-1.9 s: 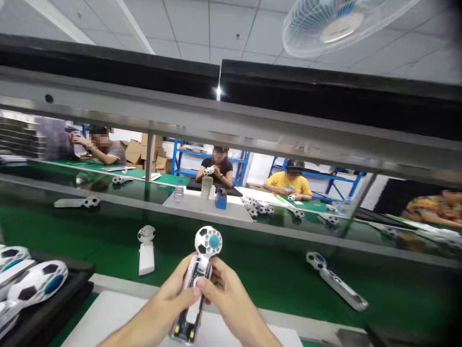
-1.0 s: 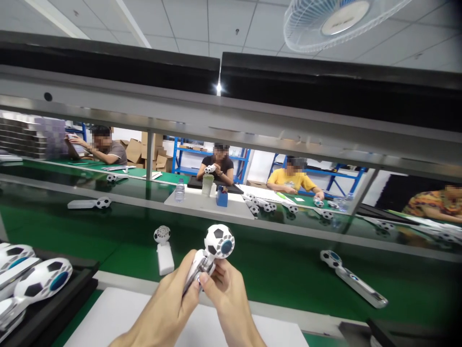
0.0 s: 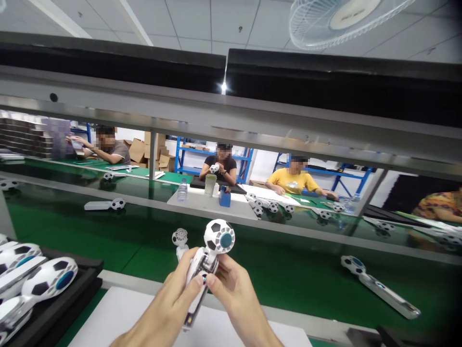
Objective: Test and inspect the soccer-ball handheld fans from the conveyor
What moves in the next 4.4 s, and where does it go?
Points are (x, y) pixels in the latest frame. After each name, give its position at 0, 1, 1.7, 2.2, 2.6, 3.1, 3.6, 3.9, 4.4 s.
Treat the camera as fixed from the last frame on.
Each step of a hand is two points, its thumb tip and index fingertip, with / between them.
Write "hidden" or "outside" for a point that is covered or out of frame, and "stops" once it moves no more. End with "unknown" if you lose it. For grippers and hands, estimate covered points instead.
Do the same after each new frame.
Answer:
soccer-ball handheld fan: (204, 267) (213, 269) (209, 266) (208, 274) (208, 273) (214, 280) (205, 268) (179, 279) (175, 284)
left hand: (202, 265)/(206, 248) (211, 286)/(211, 242) (211, 290)/(207, 242) (211, 297)/(209, 246) (211, 305)/(210, 249) (214, 300)/(216, 256) (211, 309)/(209, 251) (198, 261)/(186, 253) (195, 265)/(178, 238)
right hand: (206, 269)/(200, 251) (202, 278)/(201, 253) (212, 275)/(204, 252) (211, 280)/(203, 258) (211, 280)/(204, 260) (213, 289)/(210, 268) (203, 286)/(199, 256) (176, 325)/(190, 253) (164, 337)/(192, 252)

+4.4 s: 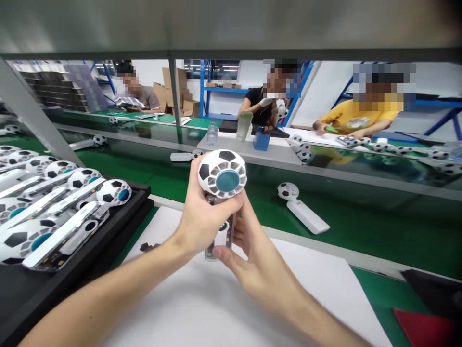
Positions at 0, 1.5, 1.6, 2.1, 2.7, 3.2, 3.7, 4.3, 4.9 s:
soccer-ball handheld fan: (222, 204) (283, 189) (272, 194) (307, 195) stops
soccer-ball handheld fan: (302, 208) (329, 208) (332, 205) (351, 193) (342, 186) (323, 184) (311, 189) (313, 188) (315, 190)
soccer-ball handheld fan: (186, 156) (186, 156) (186, 156) (225, 153) (241, 147) hidden hidden hidden hidden
left hand: (242, 191)/(219, 165) (254, 180)/(247, 174) (249, 181)/(243, 174) (214, 166)/(213, 160) (227, 153)/(226, 158) (217, 153)/(217, 158) (223, 157)/(225, 159) (239, 180)/(239, 163) (262, 195)/(251, 165)
right hand: (213, 245)/(236, 180) (331, 216)/(341, 216) (329, 210)/(334, 214) (343, 189)/(337, 188) (331, 177)/(324, 179) (321, 162)/(305, 175) (309, 163)/(291, 176) (308, 196)/(289, 171) (307, 207)/(296, 155)

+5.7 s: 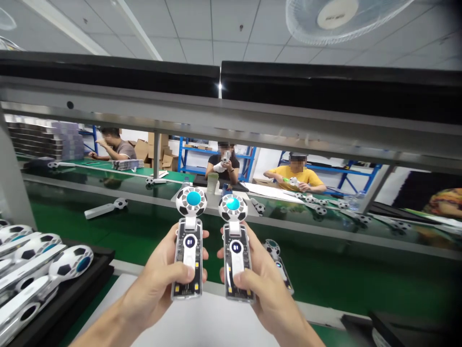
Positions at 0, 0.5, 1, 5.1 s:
soccer-ball handheld fan: (236, 247) (236, 252) (236, 254) outside
soccer-ball handheld fan: (190, 242) (193, 253) (193, 256) (196, 244)
soccer-ball handheld fan: (106, 208) (106, 208) (106, 208) (174, 221)
left hand: (199, 268)/(201, 231) (205, 272)/(206, 238) (203, 285)/(205, 241) (177, 227)/(173, 218)
right hand: (234, 275)/(234, 221) (230, 265)/(235, 220) (232, 273)/(236, 222) outside

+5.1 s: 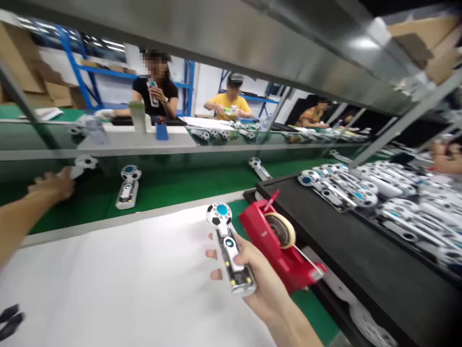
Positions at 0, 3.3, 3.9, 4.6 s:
soccer-ball handheld fan: (230, 248) outside outside outside
soccer-ball handheld fan: (74, 171) outside stops
left hand: (89, 177)/(81, 170) outside outside outside
right hand: (231, 260)/(221, 236) outside (127, 267)/(110, 334) (109, 309)/(97, 344)

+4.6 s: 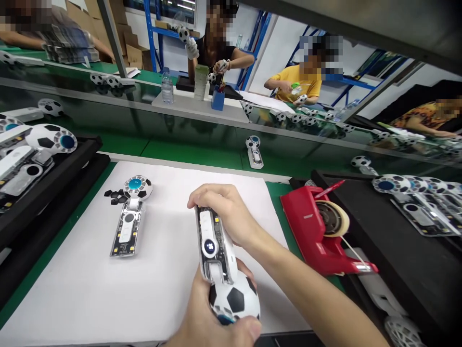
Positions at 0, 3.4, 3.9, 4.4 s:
soccer-ball handheld fan: (220, 265) hidden hidden (327, 333)
left hand: (256, 323)/(245, 274) (211, 249)/(245, 257) (203, 148)/(213, 155) outside/(300, 279)

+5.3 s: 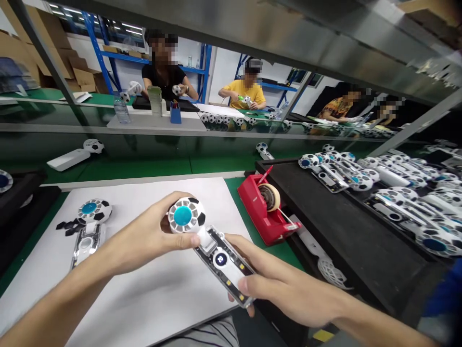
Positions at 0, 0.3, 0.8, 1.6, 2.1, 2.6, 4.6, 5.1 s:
soccer-ball handheld fan: (213, 251) (210, 241) (200, 217) (153, 170) (179, 159) (190, 154) (224, 147) (224, 147)
soccer-ball handheld fan: (90, 231) (90, 231) (90, 231) (90, 231) (90, 231) (90, 231) hidden (168, 109)
soccer-ball handheld fan: (76, 155) (76, 155) (76, 155) (76, 155) (102, 146) (116, 151) hidden (112, 121)
left hand: (207, 240)/(202, 209) (208, 221)/(202, 193) (200, 195)/(194, 165) (152, 137)/(151, 123) (101, 144)/(97, 143) (112, 167)/(107, 167) unknown
right hand: (234, 283)/(209, 241) (224, 270)/(209, 228) (203, 234)/(196, 215) (144, 190)/(146, 165) unknown

